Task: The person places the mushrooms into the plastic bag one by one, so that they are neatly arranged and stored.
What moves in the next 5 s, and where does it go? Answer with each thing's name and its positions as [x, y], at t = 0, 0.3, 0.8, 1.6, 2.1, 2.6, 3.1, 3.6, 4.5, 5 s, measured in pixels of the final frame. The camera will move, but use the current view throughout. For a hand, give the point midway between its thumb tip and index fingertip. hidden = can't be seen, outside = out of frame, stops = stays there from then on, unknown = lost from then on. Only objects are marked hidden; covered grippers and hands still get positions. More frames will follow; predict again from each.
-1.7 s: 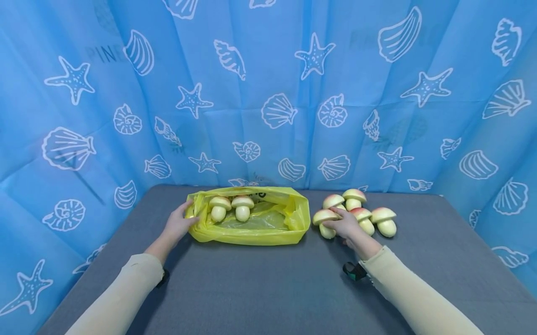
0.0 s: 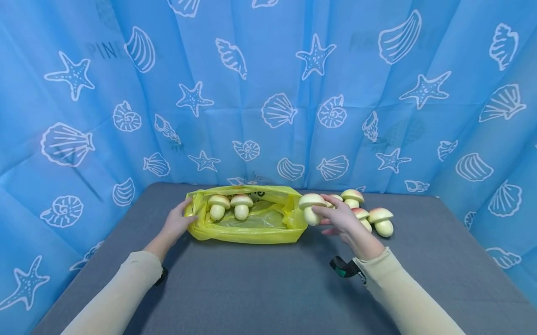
toy mushroom with reddish cap: [312, 207] [307, 205] [297, 203] [282, 201] [277, 203] [269, 205] [265, 204] stops
right hand: [322, 202] [316, 199] [306, 197] [293, 195] [287, 201] [279, 204] [276, 202] [276, 201] [276, 204] [280, 200]

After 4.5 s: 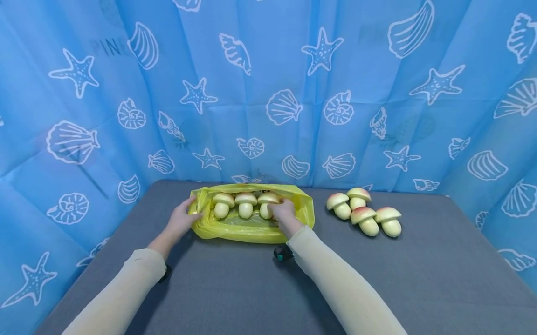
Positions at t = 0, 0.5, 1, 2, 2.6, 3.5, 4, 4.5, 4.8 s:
right hand: [281, 202] [285, 199] [292, 197] [315, 196] [328, 196] [364, 197] [387, 197] [405, 199] [409, 201]

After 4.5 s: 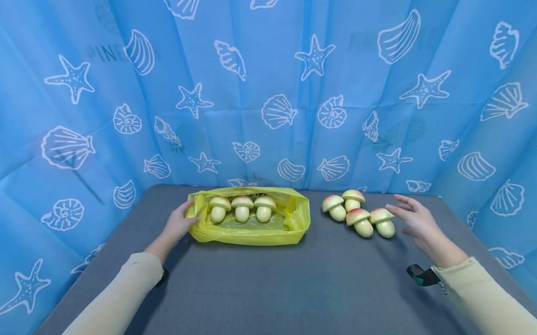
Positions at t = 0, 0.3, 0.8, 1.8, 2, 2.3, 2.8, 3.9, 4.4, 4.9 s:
toy mushroom with reddish cap: [383, 221] [383, 221] [383, 221] [383, 222] [385, 221] [390, 222] [390, 219] [337, 205] [311, 203] [289, 205]
right hand: [398, 200] [402, 202] [396, 208] [390, 212] [392, 212] [399, 213] [401, 212] [347, 196] [322, 196] [299, 199]

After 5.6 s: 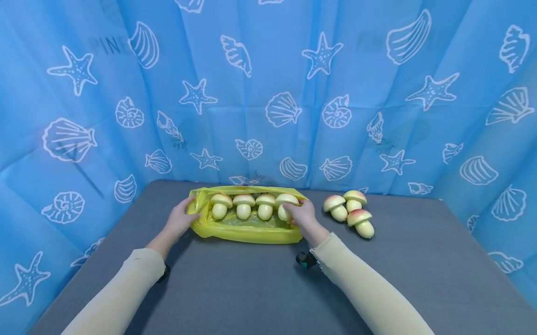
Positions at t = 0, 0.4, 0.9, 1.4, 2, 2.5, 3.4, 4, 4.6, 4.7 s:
right hand: [297, 201] [295, 201] [295, 205] [296, 200] [299, 204] [300, 204] [354, 193] [370, 210] [368, 215] [368, 215]

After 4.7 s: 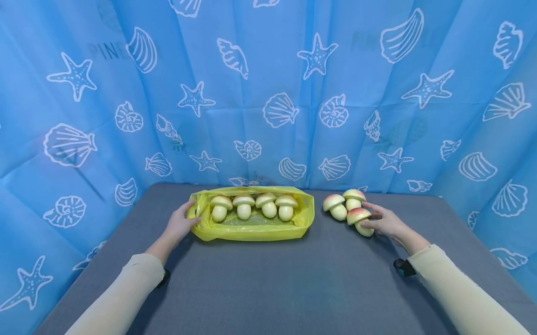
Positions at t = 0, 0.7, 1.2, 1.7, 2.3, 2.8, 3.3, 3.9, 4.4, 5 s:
toy mushroom with reddish cap: [361, 221] [363, 224] [364, 225] [357, 224] [338, 219] [319, 215] [305, 210] [271, 203] [249, 205] [235, 213]
right hand: [367, 213] [369, 216] [372, 219] [364, 219] [346, 211] [326, 209] [314, 204] [282, 198] [258, 199] [241, 207]

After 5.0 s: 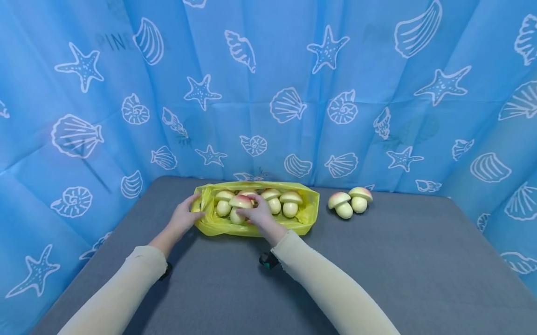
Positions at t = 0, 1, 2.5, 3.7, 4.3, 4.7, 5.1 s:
right hand: [246, 203] [252, 206] [348, 186] [348, 197] stops

